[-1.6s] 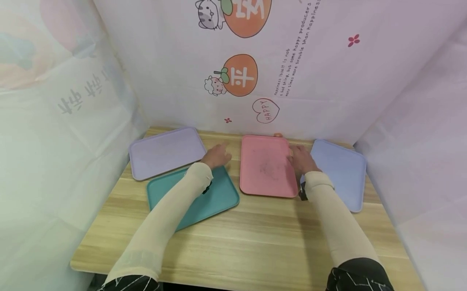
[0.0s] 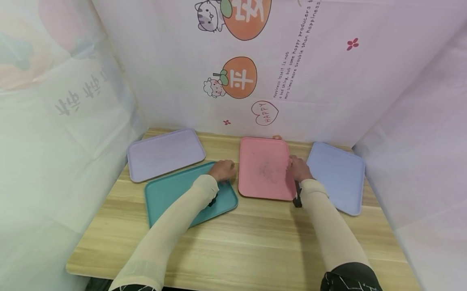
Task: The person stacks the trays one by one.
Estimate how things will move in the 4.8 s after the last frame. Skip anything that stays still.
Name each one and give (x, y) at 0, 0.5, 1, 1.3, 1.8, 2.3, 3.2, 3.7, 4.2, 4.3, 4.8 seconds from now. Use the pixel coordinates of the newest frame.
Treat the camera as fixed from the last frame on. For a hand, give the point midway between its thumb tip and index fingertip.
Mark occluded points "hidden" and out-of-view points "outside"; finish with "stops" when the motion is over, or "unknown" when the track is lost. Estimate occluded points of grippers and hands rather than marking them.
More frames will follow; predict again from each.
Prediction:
pink tray: (266, 168) (266, 168) (266, 168) (266, 168) (266, 170) (265, 173) (266, 177) stops
left hand: (238, 167) (242, 176) (245, 177) (244, 177) (245, 175) (244, 168) (246, 170) (245, 171) (245, 169) stops
right hand: (294, 160) (294, 161) (296, 171) (295, 170) (296, 170) (295, 172) (299, 177) stops

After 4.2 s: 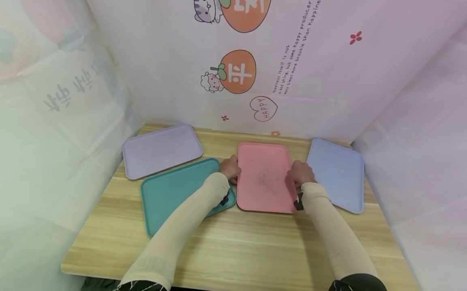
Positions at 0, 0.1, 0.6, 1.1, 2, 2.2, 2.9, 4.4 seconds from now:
left hand: (243, 167) (243, 167) (242, 165) (233, 163) (213, 169) (209, 169) (195, 175) (155, 197)
right hand: (297, 175) (298, 175) (297, 174) (285, 166) (256, 162) (252, 164) (245, 168) (235, 172)

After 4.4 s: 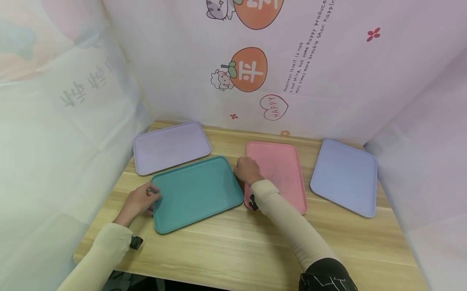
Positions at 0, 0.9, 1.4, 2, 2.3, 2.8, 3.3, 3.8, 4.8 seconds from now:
teal tray: (197, 192) (197, 192) (196, 193) (196, 192) (197, 189) (198, 179) (198, 184) (198, 186) (199, 173)
left hand: (163, 194) (157, 200) (155, 199) (153, 195) (157, 193) (159, 193) (158, 194) (156, 195) (158, 183)
right hand: (244, 171) (240, 172) (239, 174) (238, 175) (243, 176) (244, 172) (244, 163) (243, 162) (247, 158)

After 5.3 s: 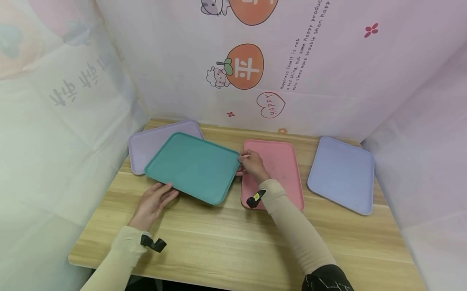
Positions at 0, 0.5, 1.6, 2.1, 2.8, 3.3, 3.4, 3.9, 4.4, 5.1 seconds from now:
teal tray: (195, 167) (192, 167) (198, 179) (200, 183) (213, 180) (227, 178) (230, 177) (243, 178) (253, 179) (266, 177)
left hand: (172, 183) (165, 181) (169, 176) (172, 176) (184, 169) (200, 166) (202, 165) (217, 164) (227, 165) (242, 163)
right hand: (243, 156) (240, 160) (228, 161) (230, 162) (242, 164) (255, 165) (258, 164) (272, 168) (281, 169) (296, 169)

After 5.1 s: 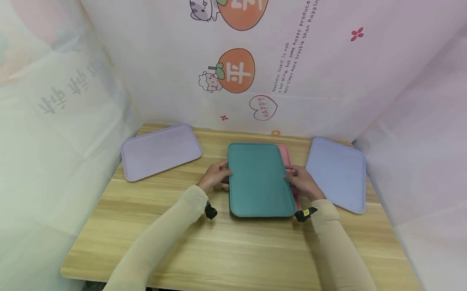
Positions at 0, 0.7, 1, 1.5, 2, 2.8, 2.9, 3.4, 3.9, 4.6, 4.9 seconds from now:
teal tray: (260, 179) (267, 178) stops
left hand: (236, 165) (244, 165) (245, 165) (245, 164) (244, 163) (244, 163) (244, 163) (243, 163) (243, 163) (248, 160) (254, 163)
right hand: (289, 171) (298, 170) (300, 170) (300, 171) (300, 170) (299, 170) (299, 170) (299, 171) (300, 171) (306, 170) (311, 172)

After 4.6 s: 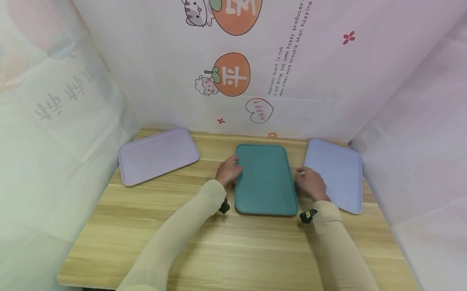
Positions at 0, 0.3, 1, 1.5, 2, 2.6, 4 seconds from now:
left hand: (245, 162) (252, 165) (267, 167) (278, 170) (287, 172) (298, 177) (311, 188)
right hand: (302, 171) (307, 173) (320, 177) (331, 179) (343, 183) (357, 188) (368, 198)

